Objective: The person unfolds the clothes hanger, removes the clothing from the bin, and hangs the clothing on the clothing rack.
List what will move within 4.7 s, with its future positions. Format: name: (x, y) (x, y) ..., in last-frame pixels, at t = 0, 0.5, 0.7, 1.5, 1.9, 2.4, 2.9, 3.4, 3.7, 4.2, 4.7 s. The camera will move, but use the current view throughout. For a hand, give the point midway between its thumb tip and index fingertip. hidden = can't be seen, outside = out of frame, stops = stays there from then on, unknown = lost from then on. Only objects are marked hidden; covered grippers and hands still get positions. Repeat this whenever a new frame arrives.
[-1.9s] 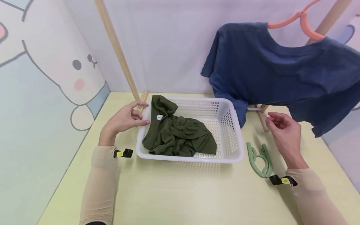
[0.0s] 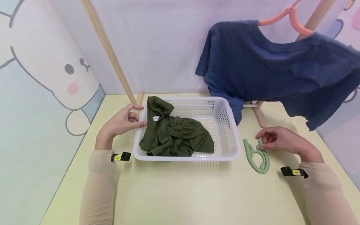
light green folding hanger: (258, 159) (255, 156) (255, 152) (239, 113) (215, 113) (208, 118) (207, 118) (203, 120) (202, 121) (201, 122) (198, 120)
left hand: (143, 117) (143, 117) (143, 117) (142, 118) (142, 118) (142, 116) (146, 103) (172, 107) (191, 103) (198, 109) (193, 106)
right hand: (262, 145) (261, 141) (264, 136) (259, 97) (231, 97) (223, 103) (221, 103) (217, 104) stops

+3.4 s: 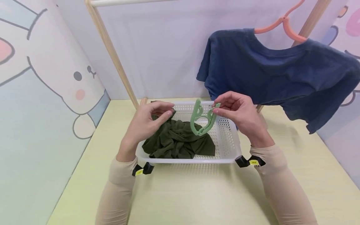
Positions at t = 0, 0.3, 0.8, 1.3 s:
left hand: (173, 110) (191, 106) (198, 111) (193, 109)

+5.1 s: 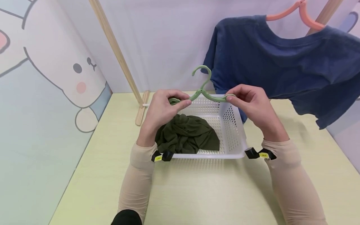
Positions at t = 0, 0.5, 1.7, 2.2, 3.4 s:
light green folding hanger: (201, 91) (201, 89) (190, 79) (186, 76) (195, 90)
left hand: (191, 101) (191, 99) (181, 91) (177, 88) (182, 99)
right hand: (228, 97) (232, 92) (246, 83) (243, 89) (269, 71)

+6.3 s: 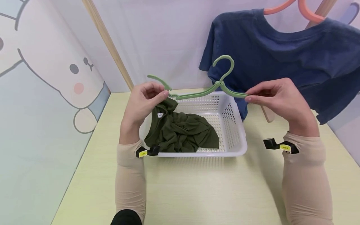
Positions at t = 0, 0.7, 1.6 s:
left hand: (166, 93) (168, 107) (172, 103)

